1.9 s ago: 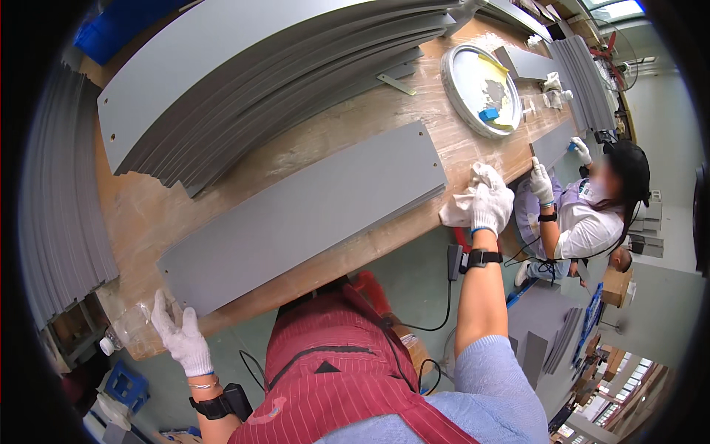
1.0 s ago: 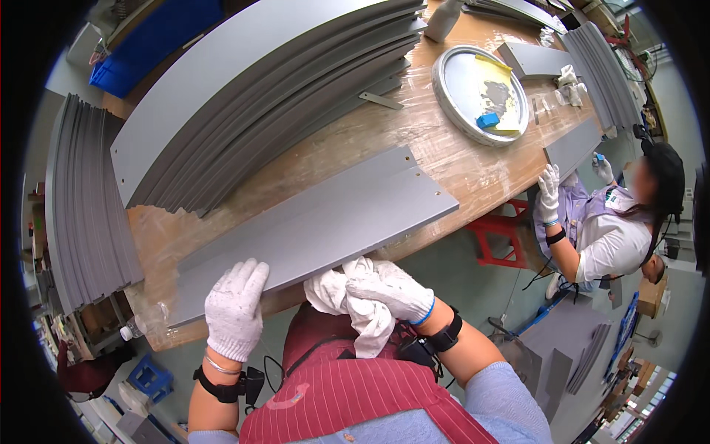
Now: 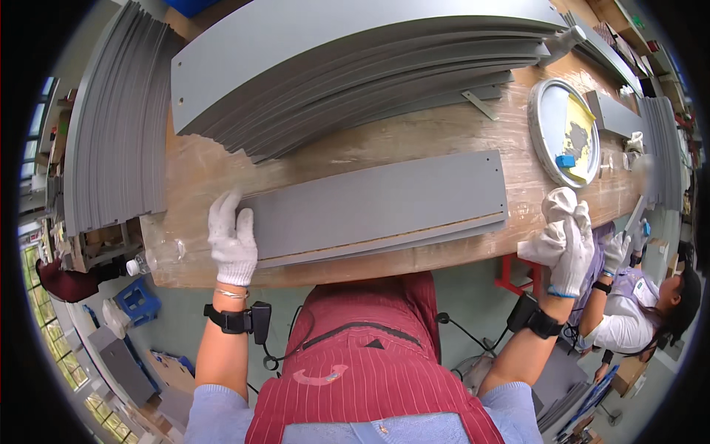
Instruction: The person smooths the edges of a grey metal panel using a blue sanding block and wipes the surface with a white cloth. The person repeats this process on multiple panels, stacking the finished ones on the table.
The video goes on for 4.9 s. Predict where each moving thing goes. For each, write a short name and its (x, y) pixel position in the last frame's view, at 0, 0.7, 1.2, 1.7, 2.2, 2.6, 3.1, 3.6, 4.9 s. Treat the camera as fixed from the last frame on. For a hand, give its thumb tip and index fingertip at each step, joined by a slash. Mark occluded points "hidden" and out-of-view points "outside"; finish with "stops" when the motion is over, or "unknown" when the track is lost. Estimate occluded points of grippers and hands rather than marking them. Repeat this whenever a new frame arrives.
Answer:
grey panel with a groove: (375, 206) (358, 208) (309, 217) (325, 208) (357, 210) (367, 210) (343, 216) (348, 215) (354, 205)
white cloth: (551, 228) (233, 222) (392, 209) (287, 219) (240, 234) (526, 221) (484, 157) (487, 161) (482, 162)
left hand: (249, 212)/(242, 192) (235, 265)/(232, 249) (245, 267)/(239, 244) (241, 264)/(237, 247) (234, 264)/(228, 245) (227, 266)/(219, 248) (248, 225)/(244, 232) (255, 223)/(250, 228) (423, 211)/(410, 210)
right hand: (568, 219)/(570, 203) (244, 246)/(236, 220) (384, 198)/(394, 179) (298, 237)/(289, 220) (258, 254)/(253, 241) (533, 211)/(537, 207) (484, 174)/(485, 154) stops

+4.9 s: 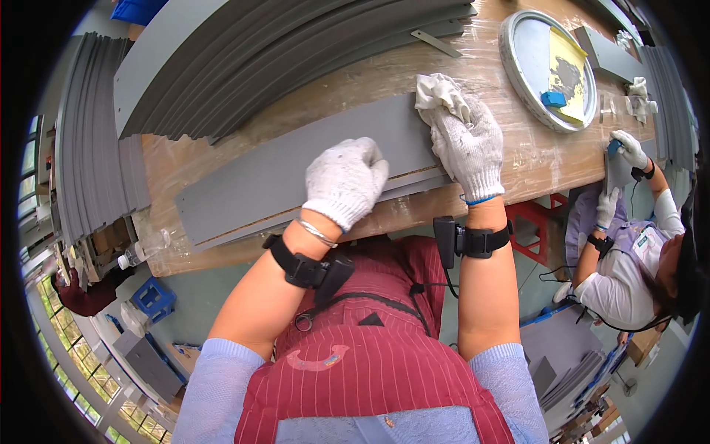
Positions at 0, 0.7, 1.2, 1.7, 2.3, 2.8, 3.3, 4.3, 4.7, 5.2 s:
grey panel with a groove: (302, 166) (299, 175) (316, 158) (339, 162) (321, 183) (305, 205) (306, 217) (328, 186) (264, 189) (176, 216)
white cloth: (439, 102) (412, 109) (258, 199) (220, 200) (500, 119) stops
blue sanding block: (552, 99) (552, 99) (552, 99) (552, 99) (552, 99) (561, 104) (572, 99) (486, 118) (471, 117) (350, 54)
left hand: (377, 163)/(365, 164) (200, 229)/(201, 223) (205, 227)/(207, 223) (200, 226)/(202, 224) (187, 241)/(189, 239) (181, 246)/(189, 248) (179, 252)/(188, 256) (199, 238)/(203, 238) (184, 248)/(187, 235) (181, 245)/(177, 233)
right hand: (438, 114)/(442, 95) (406, 121)/(415, 106) (289, 214)/(282, 199) (247, 216)/(239, 199) (532, 125)/(541, 119) (556, 108)/(574, 101) (568, 102)/(581, 96) (489, 136)/(498, 112) (482, 129)/(488, 110) (373, 73)/(367, 44)

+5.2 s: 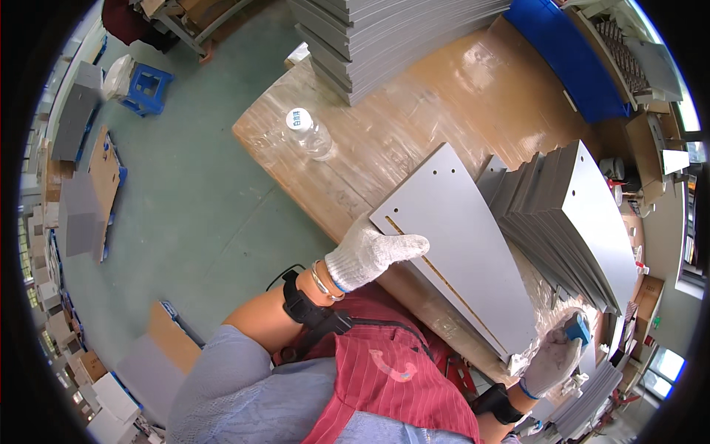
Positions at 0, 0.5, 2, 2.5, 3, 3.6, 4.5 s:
grey panel with a groove: (472, 255) (460, 275) (469, 241) (469, 243) (469, 290) (473, 310) (433, 241)
blue sanding block: (577, 330) (451, 239) (501, 118) (478, 119) (385, 207) (370, 231) (452, 156)
left hand: (416, 248)/(421, 232) (447, 261)/(456, 230) (444, 266)/(446, 233) (444, 269)/(445, 233) (446, 268)/(448, 233) (449, 271)/(455, 243) (394, 235)/(404, 222)
right hand: (574, 343)/(577, 325) (442, 268)/(453, 198) (501, 137)/(498, 88) (481, 130)/(464, 88) (416, 219)/(350, 162) (398, 232)/(350, 196) (444, 170)/(469, 142)

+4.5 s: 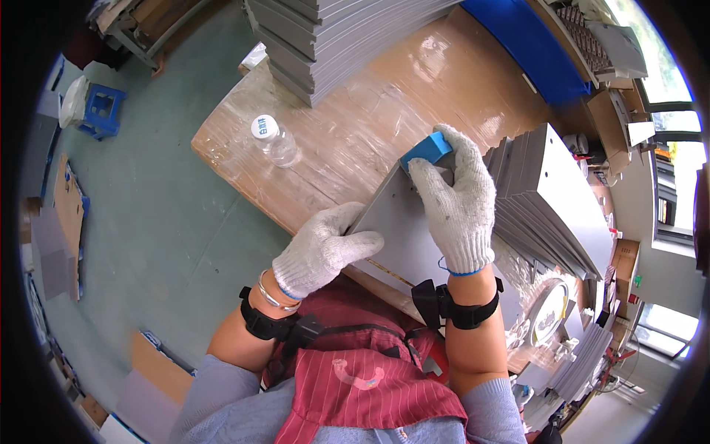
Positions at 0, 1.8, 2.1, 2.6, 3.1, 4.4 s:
grey panel with a groove: (416, 239) (424, 272) (412, 266) (404, 265) (399, 263) (407, 250)
blue sanding block: (426, 151) (525, 325) (525, 329) (528, 300) (527, 306) (498, 343)
left hand: (376, 237)/(383, 222) (345, 221)/(345, 196) (348, 202)/(322, 187) (346, 201)/(324, 187) (343, 197)/(321, 182) (351, 190)/(334, 182)
right hand: (420, 167)/(442, 135) (527, 326)/(525, 320) (527, 330)/(529, 324) (531, 301)/(527, 295) (526, 310)/(530, 303) (500, 344)/(499, 340)

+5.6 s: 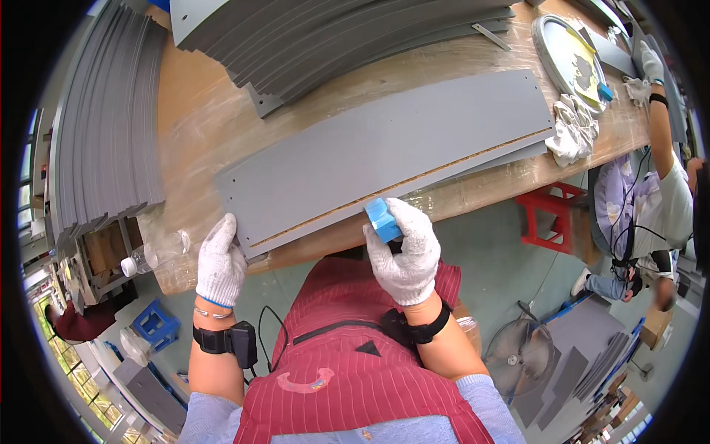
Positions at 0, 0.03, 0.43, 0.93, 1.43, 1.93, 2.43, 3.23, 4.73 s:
grey panel with a groove: (394, 150) (389, 153) (365, 165) (366, 170) (405, 153) (387, 141) (331, 164) (389, 179) (296, 186)
blue sanding block: (383, 220) (378, 222) (338, 241) (317, 279) (438, 260) (487, 228) (277, 264) (522, 213) (257, 287)
left hand: (224, 218)/(238, 211) (224, 219)/(238, 211) (226, 213)/(256, 210) (238, 243)/(268, 230) (288, 252)/(292, 216) (213, 207)/(264, 190) (239, 216)/(271, 198) (258, 218)/(276, 196) (211, 204)/(267, 172)
right hand: (386, 219)/(411, 196) (369, 228)/(392, 204) (331, 247)/(340, 226) (315, 287)/(315, 264) (419, 268)/(455, 243) (470, 238)/(510, 207) (291, 283)/(256, 238) (529, 222)/(523, 192) (273, 289)/(240, 277)

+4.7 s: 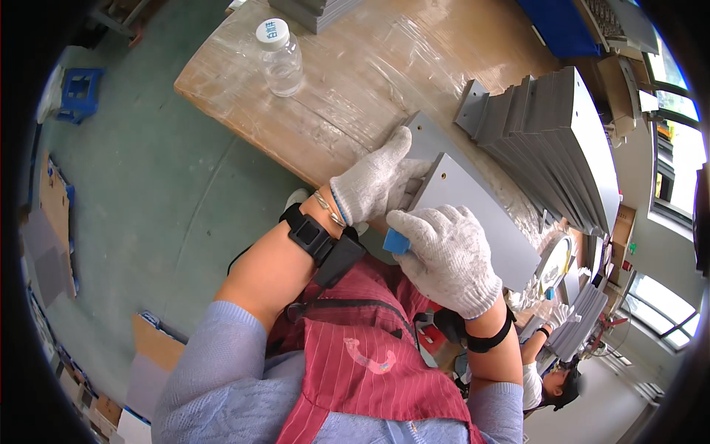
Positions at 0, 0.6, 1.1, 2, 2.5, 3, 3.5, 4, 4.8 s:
grey panel with a groove: (488, 222) (461, 223) (507, 239) (454, 236) (429, 223) (424, 208) (448, 215) (472, 233) (478, 233)
blue sanding block: (397, 240) (456, 136) (460, 147) (545, 261) (523, 286) (513, 300) (505, 297) (474, 283) (374, 241)
left hand: (401, 125)/(447, 166) (437, 192)/(446, 174) (428, 181)/(429, 166) (391, 160)/(391, 137) (367, 140)/(366, 122) (353, 119)/(353, 111) (384, 141)/(386, 130) (412, 148)/(414, 147) (419, 159)/(425, 160)
right hand: (409, 254)/(395, 219) (452, 150)/(464, 125) (457, 160)/(465, 143) (543, 262)/(547, 260) (522, 287)/(525, 284) (512, 297)/(517, 300) (501, 292)/(510, 299) (466, 278)/(483, 285) (354, 246)/(394, 237)

